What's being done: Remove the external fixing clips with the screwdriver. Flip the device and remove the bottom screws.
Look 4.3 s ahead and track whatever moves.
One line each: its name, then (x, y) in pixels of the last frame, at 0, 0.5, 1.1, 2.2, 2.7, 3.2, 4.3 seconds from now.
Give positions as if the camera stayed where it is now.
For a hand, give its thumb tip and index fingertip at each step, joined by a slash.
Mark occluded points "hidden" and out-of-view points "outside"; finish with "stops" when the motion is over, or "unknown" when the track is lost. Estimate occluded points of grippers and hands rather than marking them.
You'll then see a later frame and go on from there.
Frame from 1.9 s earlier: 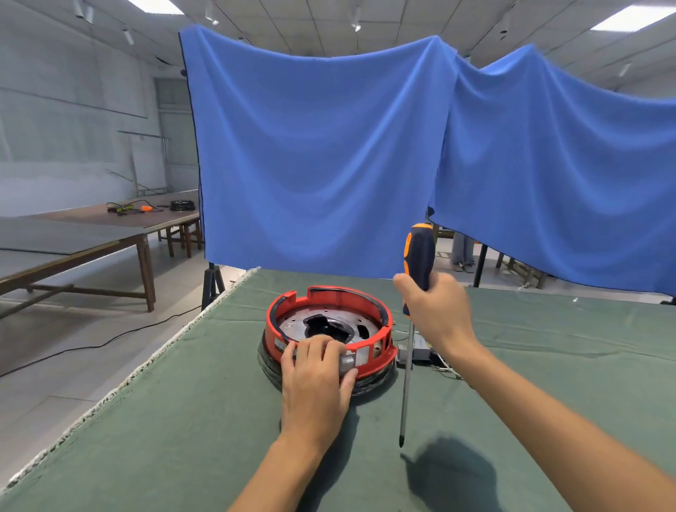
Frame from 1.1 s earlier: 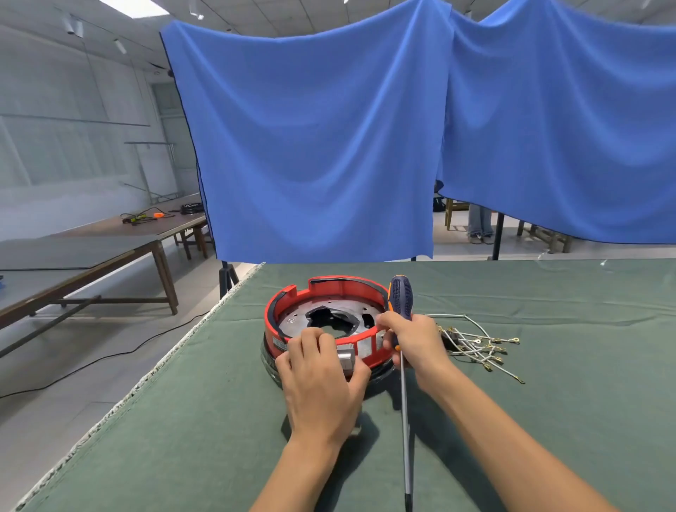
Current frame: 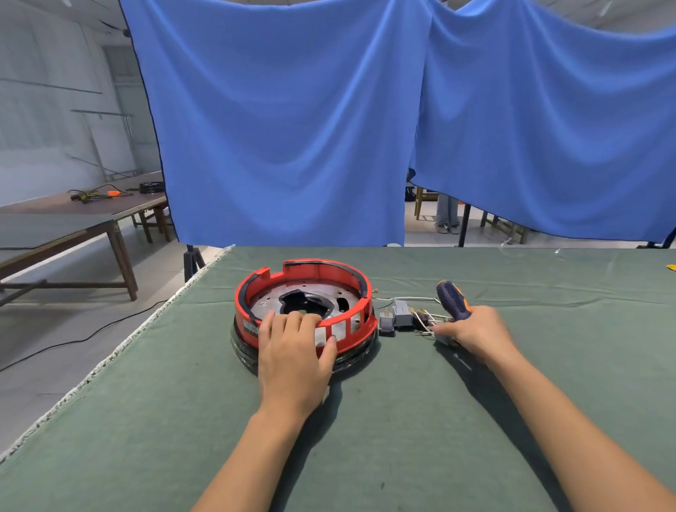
black and orange screwdriver: (465, 317) (459, 302) (454, 314) (458, 301) (422, 292) (404, 261) (374, 227)
round red and black cooker base: (304, 314) (302, 313) (293, 296) (339, 338) (341, 337) (359, 387) (366, 377)
gray plastic clip: (444, 338) (457, 340) stops
left hand: (329, 340)/(317, 325) (335, 312)/(309, 328) (226, 300)/(236, 299) (263, 345)/(262, 343) (265, 340)/(272, 336) (265, 354)/(286, 336) (311, 316)/(332, 291)
right hand: (434, 331)/(448, 334) (432, 294)/(442, 316) (436, 271)/(428, 292) (482, 269)/(464, 291) (426, 270)/(429, 276) (398, 224)/(395, 249) (364, 207)/(368, 225)

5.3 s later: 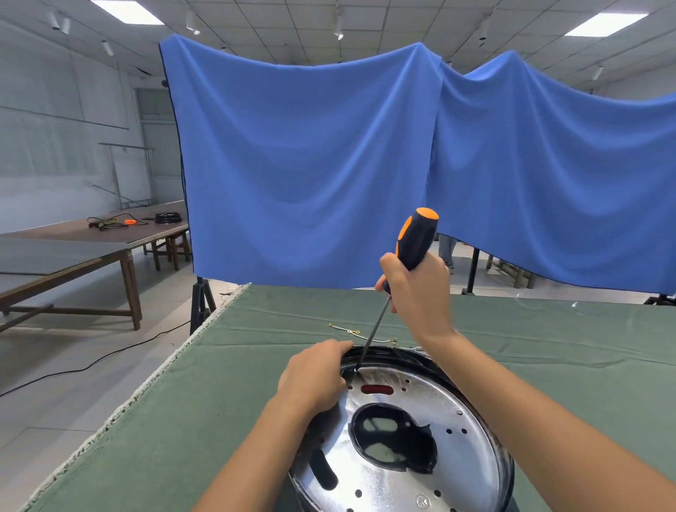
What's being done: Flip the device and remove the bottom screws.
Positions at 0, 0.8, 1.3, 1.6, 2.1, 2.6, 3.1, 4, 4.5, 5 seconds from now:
black and orange screwdriver: (394, 283) (375, 270) (375, 270) (354, 273) (353, 272) (348, 277) (344, 279) (349, 279) (358, 279) (380, 279)
round red and black cooker base: (396, 438) (393, 433) (395, 423) (394, 425) (395, 425) (395, 428) (398, 429) (400, 432) (399, 426) (398, 426)
left hand: (334, 368)/(355, 331) (365, 318)/(370, 340) (370, 316)/(368, 331) (366, 351)/(364, 339) (360, 362)/(366, 344) (321, 351)/(343, 342) (328, 355)/(353, 355) (333, 354)/(355, 358) stops
right hand: (388, 262)/(394, 279) (358, 235)/(378, 247) (375, 211)/(388, 215) (339, 230)/(351, 227) (338, 223)/(349, 233) (337, 237)/(340, 239) (333, 240)/(330, 235) (332, 230)/(332, 234) (345, 241)/(351, 240) (369, 223)/(385, 231)

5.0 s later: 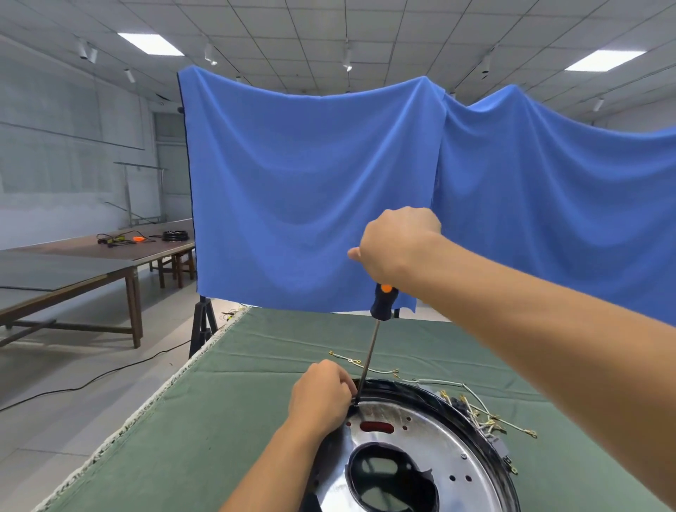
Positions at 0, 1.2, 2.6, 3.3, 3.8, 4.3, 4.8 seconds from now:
black and orange screwdriver: (381, 311) (393, 311) (372, 310) (363, 308) (400, 285) (430, 294) (377, 374)
left hand: (334, 387)/(357, 392) (359, 395)/(365, 393) (342, 404)/(348, 407) (345, 399)/(355, 401) (355, 392)/(352, 393) (340, 366)/(335, 375) (341, 350)/(334, 376)
right hand: (371, 254)/(387, 263) (374, 243)/(406, 258) (345, 261)/(377, 263) (340, 258)/(352, 250) (410, 211)/(421, 216) (482, 265)/(492, 279) (381, 366)/(402, 362)

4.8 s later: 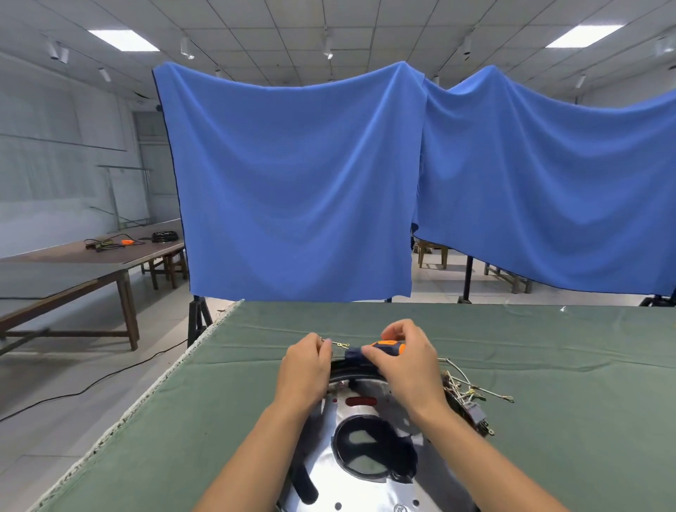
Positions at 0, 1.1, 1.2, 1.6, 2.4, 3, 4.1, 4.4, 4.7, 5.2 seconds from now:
black and orange screwdriver: (359, 353) (343, 365) (344, 365) (341, 367) (342, 367) (348, 357) (386, 343) (379, 337) (377, 348) (353, 352)
round red and black cooker base: (375, 445) (381, 453) (381, 452) (381, 447) (383, 450) (378, 452) (361, 429) (368, 458) (368, 456) (358, 448)
left hand: (326, 333)/(320, 357) (273, 379)/(274, 385) (269, 376)/(271, 381) (247, 375)/(252, 383) (242, 383)/(250, 384) (307, 366)/(312, 350) (290, 364)/(298, 366) (280, 392)/(272, 396) (317, 377)/(305, 383) (310, 357)/(312, 313)
right hand: (363, 345)/(382, 340) (354, 386)/(357, 366) (354, 386)/(358, 366) (351, 388)/(356, 367) (352, 389)/(358, 368) (356, 376)/(364, 363) (394, 362)/(399, 351) (391, 358)/(394, 345) (391, 366)/(392, 351) (370, 369)/(368, 353)

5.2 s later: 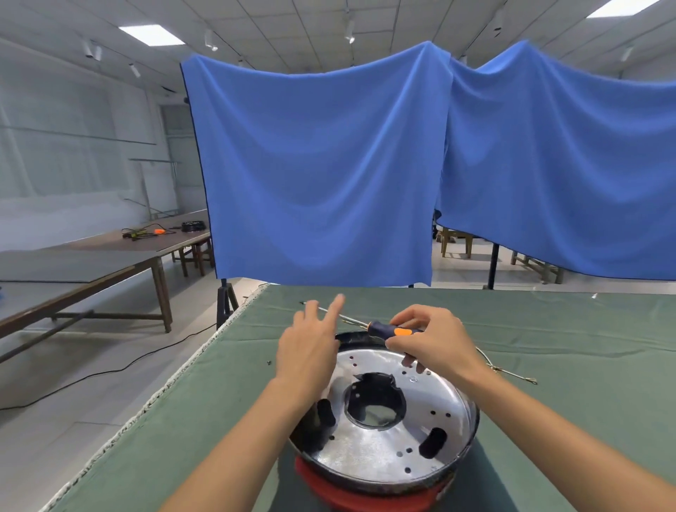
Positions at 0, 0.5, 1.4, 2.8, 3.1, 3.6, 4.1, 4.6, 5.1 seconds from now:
black and orange screwdriver: (376, 328) (389, 287) (355, 278) (340, 264) (340, 262) (334, 265) (334, 266) (333, 266) (346, 269)
round red and black cooker base: (380, 416) (380, 411) (383, 405) (383, 401) stops
left hand: (335, 333)/(336, 292) (372, 310)/(367, 317) (316, 356)/(328, 349) (340, 339)/(336, 349) (337, 337)/(331, 349) (332, 347)/(334, 352) (325, 354)/(329, 356) (324, 357)/(331, 352) (322, 359)/(332, 355)
right hand: (392, 344)/(390, 330) (383, 255)/(403, 261) (352, 244)/(366, 250) (330, 238)/(342, 236) (316, 237)/(334, 238) (327, 206)/(336, 208) (324, 206)/(335, 211) (325, 208)/(339, 216) (342, 213)/(355, 225)

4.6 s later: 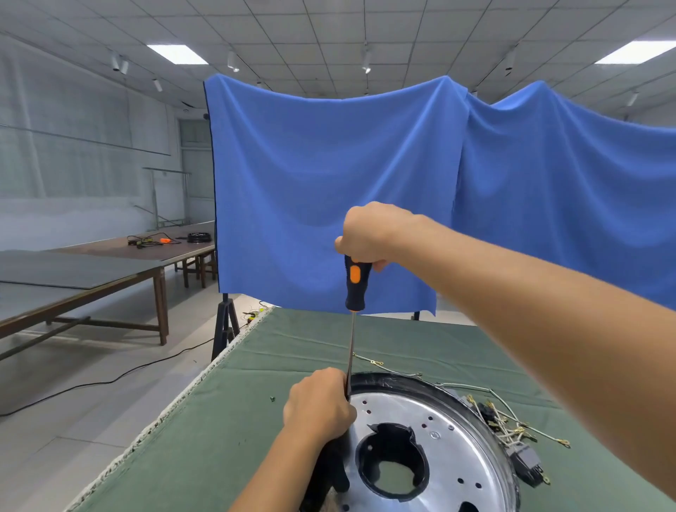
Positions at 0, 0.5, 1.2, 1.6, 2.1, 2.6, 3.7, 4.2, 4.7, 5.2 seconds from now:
black and orange screwdriver: (355, 302) (369, 308) (375, 306) (383, 307) (372, 303) (368, 303) (363, 306) stops
right hand: (350, 239)/(365, 249) (369, 246)/(383, 261) (361, 257)/(383, 264) (374, 254)/(399, 263) (376, 258)/(373, 262) (367, 253)/(358, 245) (348, 267)/(350, 256) (350, 252)/(358, 255) (359, 270)/(353, 261) (345, 258)/(367, 261)

